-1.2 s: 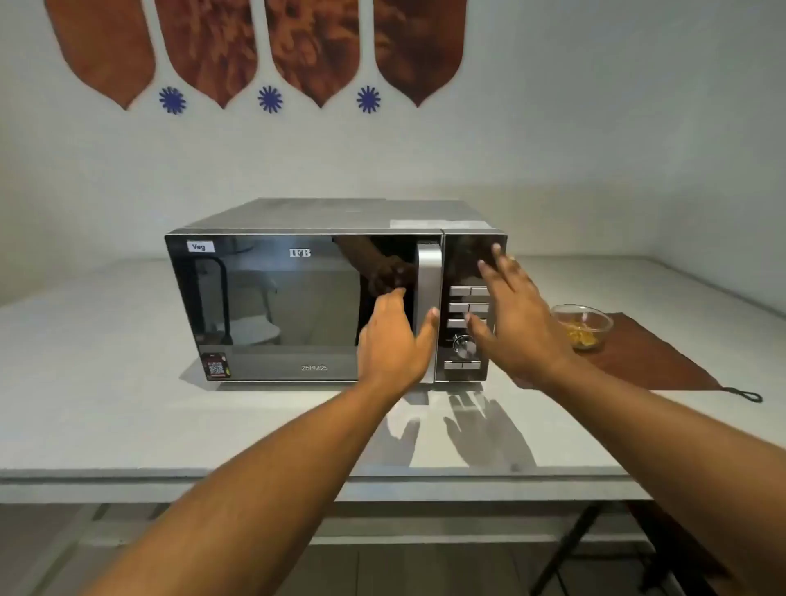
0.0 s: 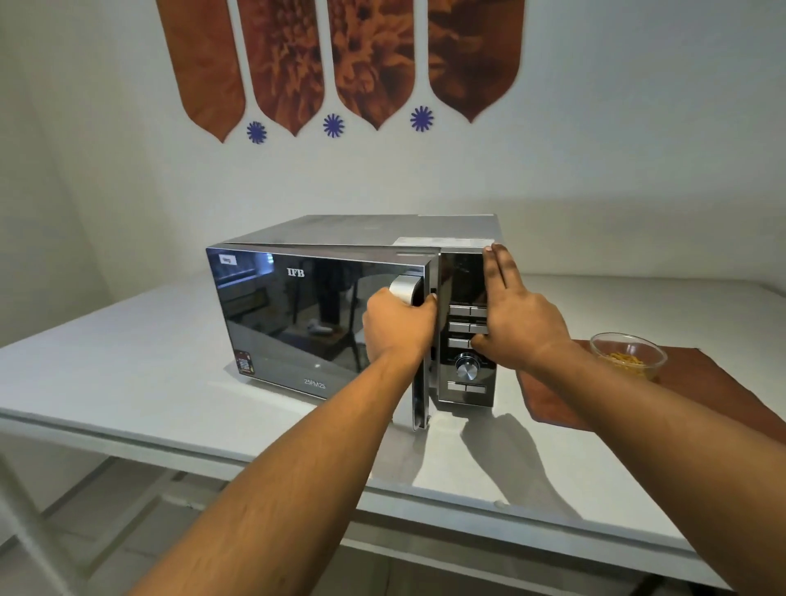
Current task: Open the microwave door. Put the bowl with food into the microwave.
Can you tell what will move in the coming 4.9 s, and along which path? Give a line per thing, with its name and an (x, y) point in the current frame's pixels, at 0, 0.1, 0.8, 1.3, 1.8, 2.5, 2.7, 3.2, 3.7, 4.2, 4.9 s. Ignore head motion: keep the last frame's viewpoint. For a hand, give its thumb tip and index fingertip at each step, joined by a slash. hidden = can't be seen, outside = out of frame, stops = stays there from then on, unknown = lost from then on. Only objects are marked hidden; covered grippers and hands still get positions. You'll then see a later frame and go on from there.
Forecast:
microwave door: (319, 329) (312, 337) (252, 386) (212, 392) (169, 364) stops
glass bowl with yellow food: (628, 358) (628, 358) (628, 358) (628, 358) (628, 358) (624, 359) (626, 361) (579, 437) (381, 387) (355, 317) (363, 313)
left hand: (432, 292)/(422, 307) (424, 303)/(414, 312) (17, 387)/(127, 404) outside (356, 473)/(350, 415) (450, 452)/(435, 409) (449, 451)/(436, 410) (442, 440)/(429, 410) (348, 335)/(356, 357) (327, 312)/(332, 329) (343, 289)/(345, 311)
right hand: (470, 335)/(490, 247) (471, 335)/(490, 246) (470, 341)/(492, 242) (394, 445)/(418, 404) (452, 450)/(476, 411) (606, 366)/(645, 351) (611, 368)/(634, 369) (594, 459)/(594, 442) (383, 422)/(398, 401) (348, 330)/(364, 294) (376, 307)/(371, 308)

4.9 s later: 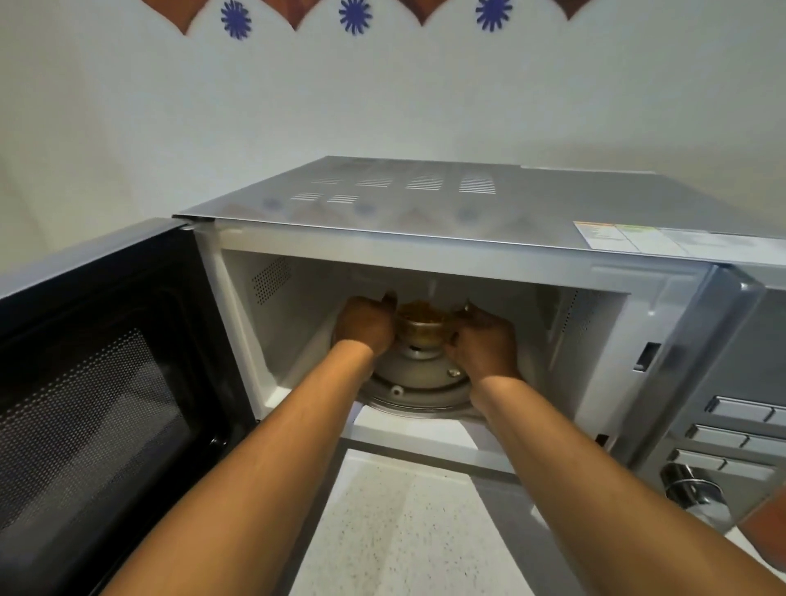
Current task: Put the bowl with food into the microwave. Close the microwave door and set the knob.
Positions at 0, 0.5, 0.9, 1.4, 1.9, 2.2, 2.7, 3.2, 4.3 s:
microwave door: (104, 412) (104, 412) (104, 412) (104, 412) (104, 412) (104, 412) (173, 468) (334, 424) (377, 324)
glass bowl with yellow food: (422, 324) (422, 328) (427, 332) (431, 344) (431, 344) (431, 344) (431, 344) hidden hidden
left hand: (394, 288)/(394, 320) (392, 294)/(392, 324) (396, 301)/(399, 330) (450, 496)/(404, 439) outside unknown
right hand: (449, 320)/(440, 321) (450, 326)/(442, 319) (455, 312)/(454, 314) (454, 483)/(449, 431) outside/(468, 546) outside/(482, 538) outside outside (768, 541)/(765, 460)

